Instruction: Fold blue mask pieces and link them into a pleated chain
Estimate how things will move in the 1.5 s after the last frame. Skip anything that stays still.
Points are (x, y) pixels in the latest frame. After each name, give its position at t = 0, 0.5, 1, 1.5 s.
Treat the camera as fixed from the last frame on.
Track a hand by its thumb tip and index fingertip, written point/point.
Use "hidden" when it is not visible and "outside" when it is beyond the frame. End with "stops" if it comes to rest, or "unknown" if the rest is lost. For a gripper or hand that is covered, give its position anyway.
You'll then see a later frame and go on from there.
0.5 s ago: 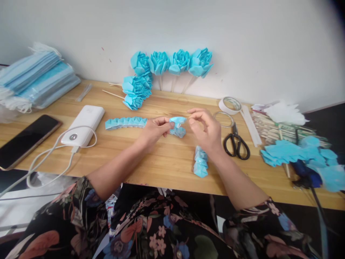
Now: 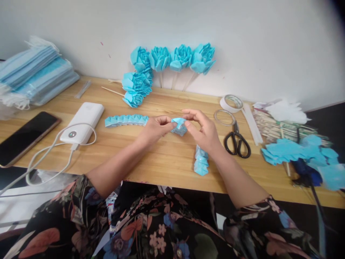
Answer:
left hand: (176, 124)/(170, 129) (173, 117)/(168, 124) (176, 119)/(169, 126) (177, 125)/(169, 132)

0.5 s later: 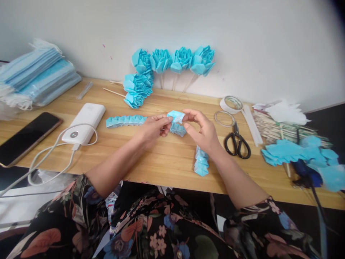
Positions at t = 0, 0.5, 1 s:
folded blue mask piece: (176, 119) (178, 121) (179, 126)
left hand: (174, 117)/(168, 125) (176, 120)/(169, 127) (177, 126)/(170, 132)

